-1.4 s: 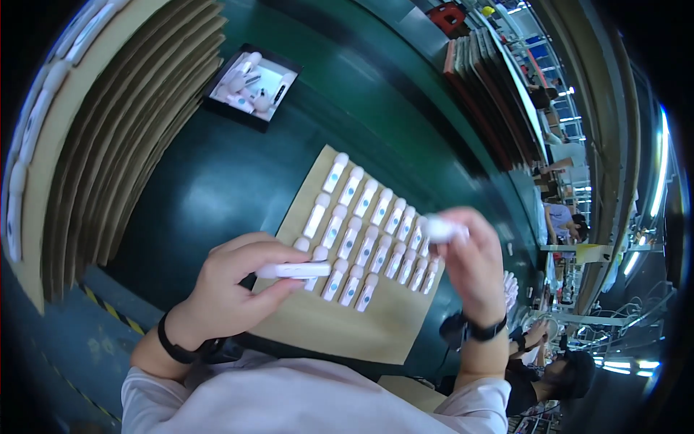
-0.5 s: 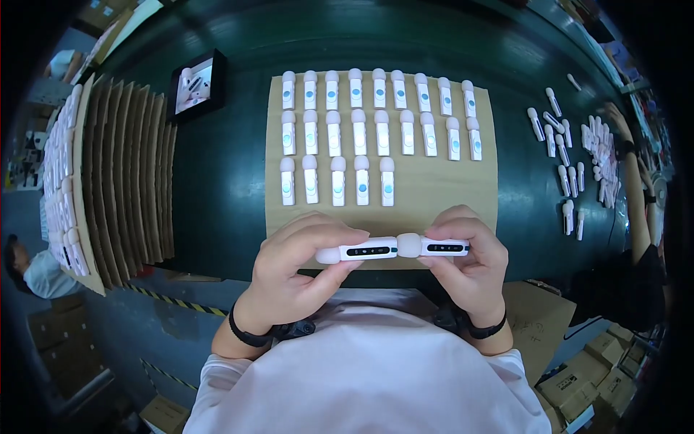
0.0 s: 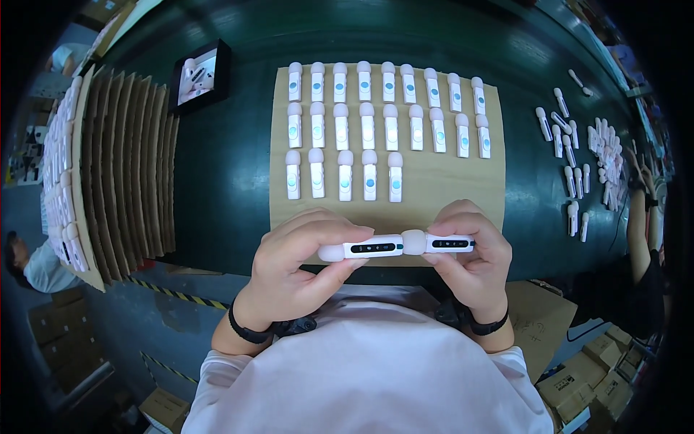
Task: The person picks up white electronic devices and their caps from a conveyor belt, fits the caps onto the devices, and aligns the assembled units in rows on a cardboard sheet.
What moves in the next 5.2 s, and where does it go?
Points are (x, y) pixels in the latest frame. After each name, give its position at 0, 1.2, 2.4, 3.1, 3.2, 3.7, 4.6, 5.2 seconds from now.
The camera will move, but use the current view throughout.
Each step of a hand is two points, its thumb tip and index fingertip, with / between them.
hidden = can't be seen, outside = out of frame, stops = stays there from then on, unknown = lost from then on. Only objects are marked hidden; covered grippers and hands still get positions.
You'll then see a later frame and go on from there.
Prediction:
white wand device with rounded cap: (439, 243) (463, 211) (480, 194) (415, 227) (396, 230) (399, 241) (394, 237) (419, 189)
right hand: (422, 252)/(431, 231) (444, 221)/(454, 205) (462, 200)/(472, 186) (404, 230)/(412, 213) (392, 236)/(399, 219) (386, 250)/(390, 229) (406, 249)/(405, 229) (420, 224)/(419, 214)

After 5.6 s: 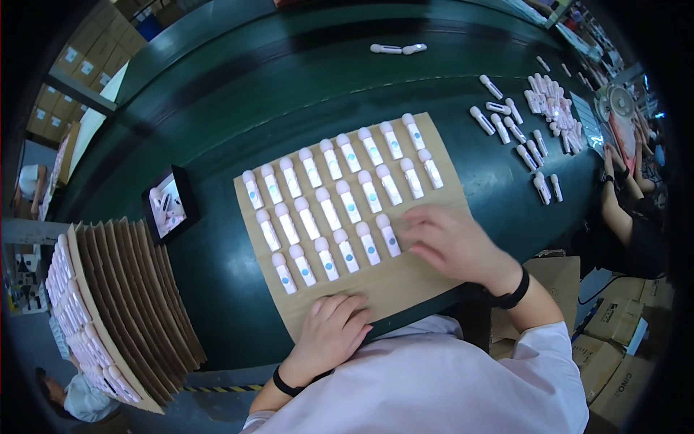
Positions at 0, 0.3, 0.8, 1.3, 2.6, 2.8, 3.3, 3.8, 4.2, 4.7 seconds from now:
white wand device with rounded cap: (414, 49) (414, 49) (399, 51) hidden hidden hidden (439, 274) (401, 312) stops
white wand device with rounded cap: (386, 49) (386, 49) (386, 49) (386, 21) (377, 297) (378, 304) (334, 299) (358, 312) stops
left hand: (366, 329)/(369, 315) (366, 328)/(368, 315) (341, 330)/(343, 321) (326, 322)/(328, 312) (348, 300)/(342, 284) (356, 314)/(352, 301) (342, 310)/(332, 287) (357, 328)/(352, 311) stops
right hand: (420, 242)/(413, 231) (450, 115)/(445, 102) (407, 56)/(403, 50) (363, 57)/(360, 54) (375, 299)/(378, 286) (392, 307)/(395, 296) (438, 273)/(428, 261) (414, 300)/(406, 284) (408, 298)/(401, 281) (409, 307)/(406, 291)

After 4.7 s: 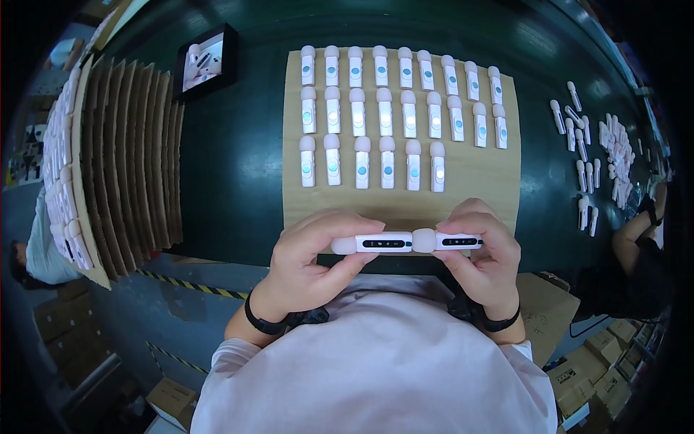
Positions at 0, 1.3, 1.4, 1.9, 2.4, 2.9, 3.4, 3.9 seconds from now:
white wand device with rounded cap: (447, 241) (450, 232) (434, 234) (447, 226) (459, 184) (458, 168) stops
white wand device with rounded cap: (372, 243) (382, 236) (390, 240) (416, 237) (432, 244) (431, 245) (448, 239) (481, 185)
left hand: (367, 253)/(375, 228) (375, 241)/(383, 223) (383, 245)/(392, 227) (408, 246)/(418, 227) (422, 251)/(429, 239) (424, 253)/(429, 242) stops
right hand: (433, 252)/(441, 231) (453, 241)/(467, 207) (437, 244)/(433, 216) (449, 235)/(450, 215) (466, 213)/(465, 201) (462, 203)/(462, 187) (463, 249)/(465, 234) (483, 214)/(485, 205)

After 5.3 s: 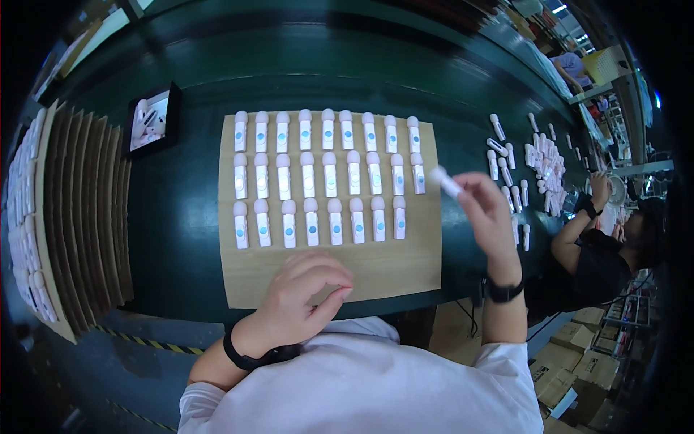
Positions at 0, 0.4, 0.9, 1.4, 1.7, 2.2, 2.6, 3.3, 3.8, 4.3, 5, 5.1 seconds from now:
white wand device with rounded cap: (448, 182) (370, 278) (354, 289) (354, 287) (354, 285) (369, 284) (430, 224) (423, 215) stops
white wand device with rounded cap: (493, 165) (493, 165) (493, 165) (493, 165) (493, 165) (493, 165) (493, 165) (493, 165) (494, 165) (432, 236) (354, 291) (354, 292)
left hand: (341, 292)/(349, 284) (348, 286)/(354, 269) (344, 299)/(345, 278) (339, 294)/(348, 277) (342, 294)/(350, 276) (354, 293)/(362, 269) (346, 302)/(350, 277) (343, 310)/(349, 285) (339, 305)/(346, 284) (339, 292)/(343, 270) (346, 303)/(345, 274) (345, 302)/(345, 276)
right hand: (458, 198)/(452, 187) (382, 284)/(377, 266) (362, 301)/(365, 278) unknown

